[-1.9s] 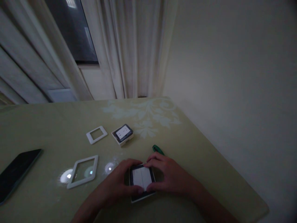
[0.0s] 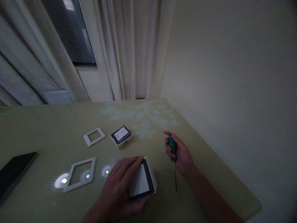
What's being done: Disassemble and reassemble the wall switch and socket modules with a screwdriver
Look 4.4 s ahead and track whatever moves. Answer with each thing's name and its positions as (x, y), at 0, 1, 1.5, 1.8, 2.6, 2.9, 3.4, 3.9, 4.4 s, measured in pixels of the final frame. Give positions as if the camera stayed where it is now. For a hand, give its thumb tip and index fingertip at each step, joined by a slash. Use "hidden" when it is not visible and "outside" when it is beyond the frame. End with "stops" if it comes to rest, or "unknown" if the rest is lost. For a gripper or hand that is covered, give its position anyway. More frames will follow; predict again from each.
green-handled screwdriver: (174, 156) (164, 157) (162, 165) (174, 146) (160, 144) (162, 144) (153, 154) (151, 151) (150, 152)
wall switch module in white box: (142, 180) (141, 176) (142, 178) (136, 180) (136, 180) (136, 180) (136, 180) (137, 177) (135, 177)
white switch cover frame: (80, 174) (80, 174) (80, 174) (80, 174) (97, 181) (101, 187) (133, 179) (137, 176) (135, 177)
left hand: (142, 191)/(142, 159) (148, 179)/(146, 158) (148, 179)/(148, 160) (125, 157)/(126, 151) (96, 185)/(99, 169) (107, 181)/(105, 173) (139, 167)/(140, 166) (131, 189)/(136, 161) (128, 194)/(136, 161)
right hand: (171, 136)/(165, 134) (176, 132)/(169, 145) (164, 148)/(167, 150) (177, 135)/(178, 137) (160, 143)/(155, 135) (160, 145)/(155, 138) (139, 167)/(148, 162) (142, 161)/(146, 157) (142, 162)/(145, 160)

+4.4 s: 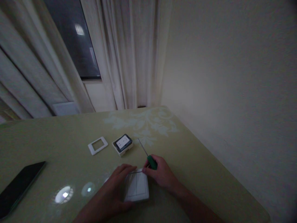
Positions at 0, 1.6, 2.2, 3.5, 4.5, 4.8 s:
green-handled screwdriver: (150, 159) (159, 149) (151, 164) (163, 147) (162, 149) (162, 150)
wall switch module in white box: (136, 186) (178, 143) stops
white switch cover frame: (136, 185) (178, 141) stops
black and white socket module: (123, 142) (125, 147) (141, 171) (152, 152) (150, 154) (150, 154)
white socket mounting box: (123, 150) (127, 155) (140, 183) (142, 187) stops
white socket cover frame: (98, 146) (98, 146) (98, 146) (98, 146) (116, 154) (100, 158)
left hand: (130, 203)/(137, 169) (128, 153)/(124, 142) (139, 182)/(137, 159) (101, 157)/(97, 149) (116, 163)/(116, 163) (102, 163)/(101, 167)
right hand: (143, 170)/(146, 168) (154, 153)/(155, 155) (144, 168)/(148, 165) (157, 150)/(159, 151) (155, 152)/(156, 151) (154, 153)/(156, 152)

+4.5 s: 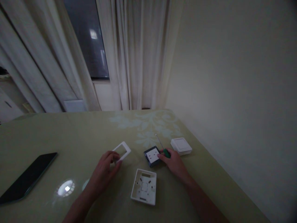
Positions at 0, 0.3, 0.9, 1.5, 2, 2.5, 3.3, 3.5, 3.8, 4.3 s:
green-handled screwdriver: (165, 151) (165, 152) (164, 154) (162, 157) (159, 159) (160, 158) (159, 162) stops
black and white socket module: (153, 155) (153, 156) (149, 160) (148, 170) (149, 182) stops
white socket mounting box: (144, 186) (144, 186) (144, 182) (144, 184) (152, 193) stops
white socket cover frame: (121, 152) (105, 154) stops
left hand: (120, 160)/(119, 161) (107, 159)/(105, 163) (145, 190)/(138, 159) (138, 192)/(137, 158) (141, 202)/(143, 167) (141, 201)/(144, 169) (143, 198)/(144, 169) (143, 198)/(145, 169) (143, 198)/(145, 168) (142, 194)/(140, 164)
right hand: (158, 154)/(159, 153) (157, 154)/(159, 154) (155, 157)/(158, 159) (153, 162)/(155, 164) (152, 168)/(154, 168) (152, 164)/(155, 165) (153, 170)/(157, 169) (153, 169)/(157, 168) (154, 166)/(157, 167) (154, 165)/(160, 170)

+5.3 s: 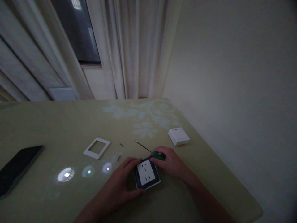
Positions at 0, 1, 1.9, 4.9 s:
green-handled screwdriver: (155, 154) (157, 150) (158, 144) (155, 142)
small metal screw: (119, 159) (118, 158) (136, 168) hidden
left hand: (141, 190)/(144, 161) (125, 160)/(125, 153) (134, 165)/(138, 168) unknown
right hand: (151, 160)/(152, 160) (152, 153)/(152, 154) (157, 148)/(156, 143) (154, 145)/(153, 141)

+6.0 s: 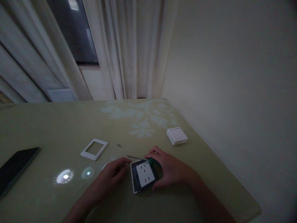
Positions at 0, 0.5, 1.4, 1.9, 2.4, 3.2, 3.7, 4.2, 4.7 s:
green-handled screwdriver: (150, 160) (151, 162) (149, 160) (151, 160) (151, 159) (156, 150) stops
white socket mounting box: (140, 181) (137, 181) (142, 180) (142, 183) (145, 184) stops
left hand: (130, 165)/(135, 165) (133, 165)/(134, 168) (131, 164)/(133, 167) (131, 164)/(134, 167) (125, 158)/(127, 157) (131, 168)/(133, 170) (133, 170)/(135, 171) (130, 174)/(137, 166) (131, 174)/(138, 168)
right hand: (154, 196)/(143, 160) (152, 191)/(143, 161) (147, 192)/(142, 159) (149, 190)/(143, 159) (147, 182)/(143, 155) (149, 158)/(149, 147) stops

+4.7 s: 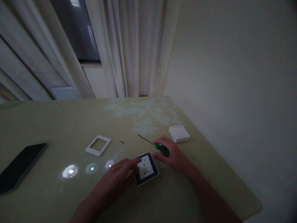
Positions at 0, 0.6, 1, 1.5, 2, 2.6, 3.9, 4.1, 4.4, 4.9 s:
green-handled screwdriver: (158, 146) (158, 146) (158, 146) (158, 146) (157, 144) (155, 144) (157, 138) (158, 137) (151, 146) hidden
black and white socket module: (146, 167) (146, 167) (146, 167) (146, 167) (144, 166) (146, 167) (146, 165) (146, 164) (145, 162) (142, 158)
white socket mounting box: (148, 178) (148, 178) (148, 178) (148, 178) (148, 177) (149, 177) (151, 173) (151, 173) (151, 173) (141, 175)
left hand: (134, 170)/(140, 163) (136, 171)/(141, 171) (135, 170)/(140, 170) (136, 170)/(138, 171) (139, 176)/(139, 156) (142, 182)/(143, 154) (138, 177)/(142, 157) (139, 177)/(142, 159) (140, 176)/(141, 160) (136, 166)/(136, 154)
right hand: (152, 155)/(151, 144) (151, 154)/(151, 144) (152, 154)/(151, 144) (152, 154)/(151, 144) (159, 147)/(152, 140) (145, 140)/(151, 137) (147, 131)/(150, 130) (148, 132)/(150, 130) (142, 162)/(140, 148) (142, 174)/(134, 156)

